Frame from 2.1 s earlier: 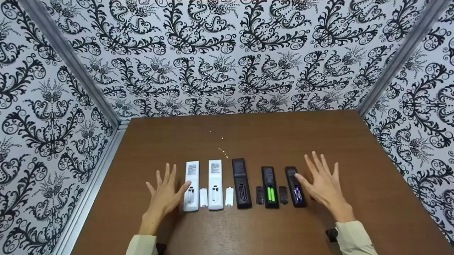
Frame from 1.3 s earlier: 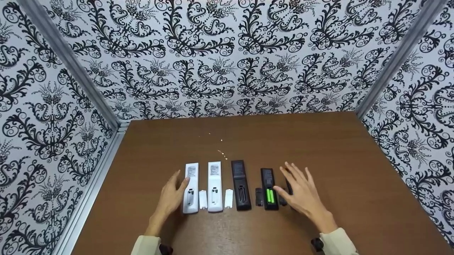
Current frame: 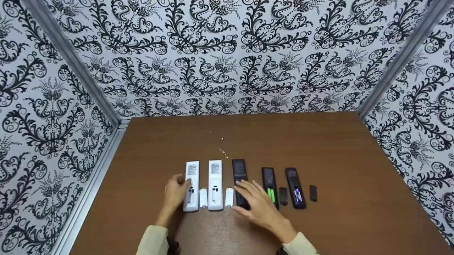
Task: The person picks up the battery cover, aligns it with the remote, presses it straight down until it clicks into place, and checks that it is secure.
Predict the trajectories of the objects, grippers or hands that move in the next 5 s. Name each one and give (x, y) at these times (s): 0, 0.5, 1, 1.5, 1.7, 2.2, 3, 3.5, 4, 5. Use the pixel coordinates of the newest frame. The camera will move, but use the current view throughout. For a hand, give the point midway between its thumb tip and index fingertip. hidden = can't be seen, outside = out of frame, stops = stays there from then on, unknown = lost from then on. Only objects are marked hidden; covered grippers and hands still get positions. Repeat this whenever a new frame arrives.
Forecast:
white battery cover: (204, 198) (204, 198) (204, 198) (204, 198) (204, 198) (204, 198) (202, 194) (199, 191) (196, 197) (188, 193)
right hand: (235, 200) (220, 203) (211, 205) (205, 207) (204, 208) (202, 206) (204, 208) (199, 202) (197, 203) (189, 188)

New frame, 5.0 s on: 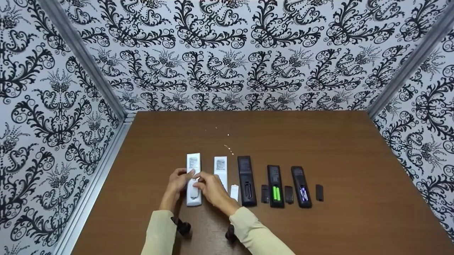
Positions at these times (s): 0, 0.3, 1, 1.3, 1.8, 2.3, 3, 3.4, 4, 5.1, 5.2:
right hand: (194, 184) (193, 184) (192, 184) (192, 184) (197, 180) (197, 182) (197, 182) (199, 182) (199, 182) (204, 191) (207, 193)

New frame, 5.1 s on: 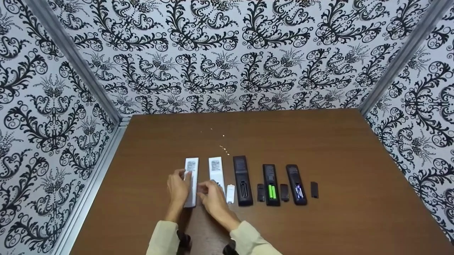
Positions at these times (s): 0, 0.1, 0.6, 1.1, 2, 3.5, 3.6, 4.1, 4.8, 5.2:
white battery cover: (231, 193) (231, 193) (230, 191) (230, 188) (230, 190) (223, 184) (221, 184) (218, 189) stops
left hand: (189, 174) (193, 173) (208, 175) (216, 176) (220, 177) (214, 175) stops
right hand: (200, 192) (204, 194) (220, 198) (228, 200) (231, 203) (221, 185) (221, 183) (219, 181) stops

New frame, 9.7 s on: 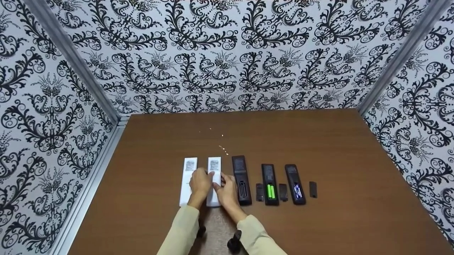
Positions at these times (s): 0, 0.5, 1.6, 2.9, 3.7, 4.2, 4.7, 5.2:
black battery cover: (259, 192) (259, 192) (259, 192) (259, 192) (258, 188) (259, 187) (257, 186) (255, 183)
left hand: (213, 177) (212, 176) (233, 172) (242, 173) (244, 174) (243, 172) (238, 169) (237, 169)
right hand: (219, 181) (221, 182) (252, 192) (259, 200) (258, 199) (260, 194) (258, 196) (256, 184)

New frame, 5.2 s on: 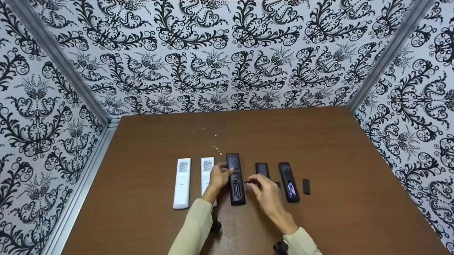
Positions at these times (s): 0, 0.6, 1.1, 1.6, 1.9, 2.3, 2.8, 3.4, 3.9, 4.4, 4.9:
black battery cover: (249, 182) (240, 182) (237, 188) (237, 190) stops
right hand: (250, 183) (241, 179) (236, 181) (235, 183) (235, 182) (235, 182) (239, 178) stops

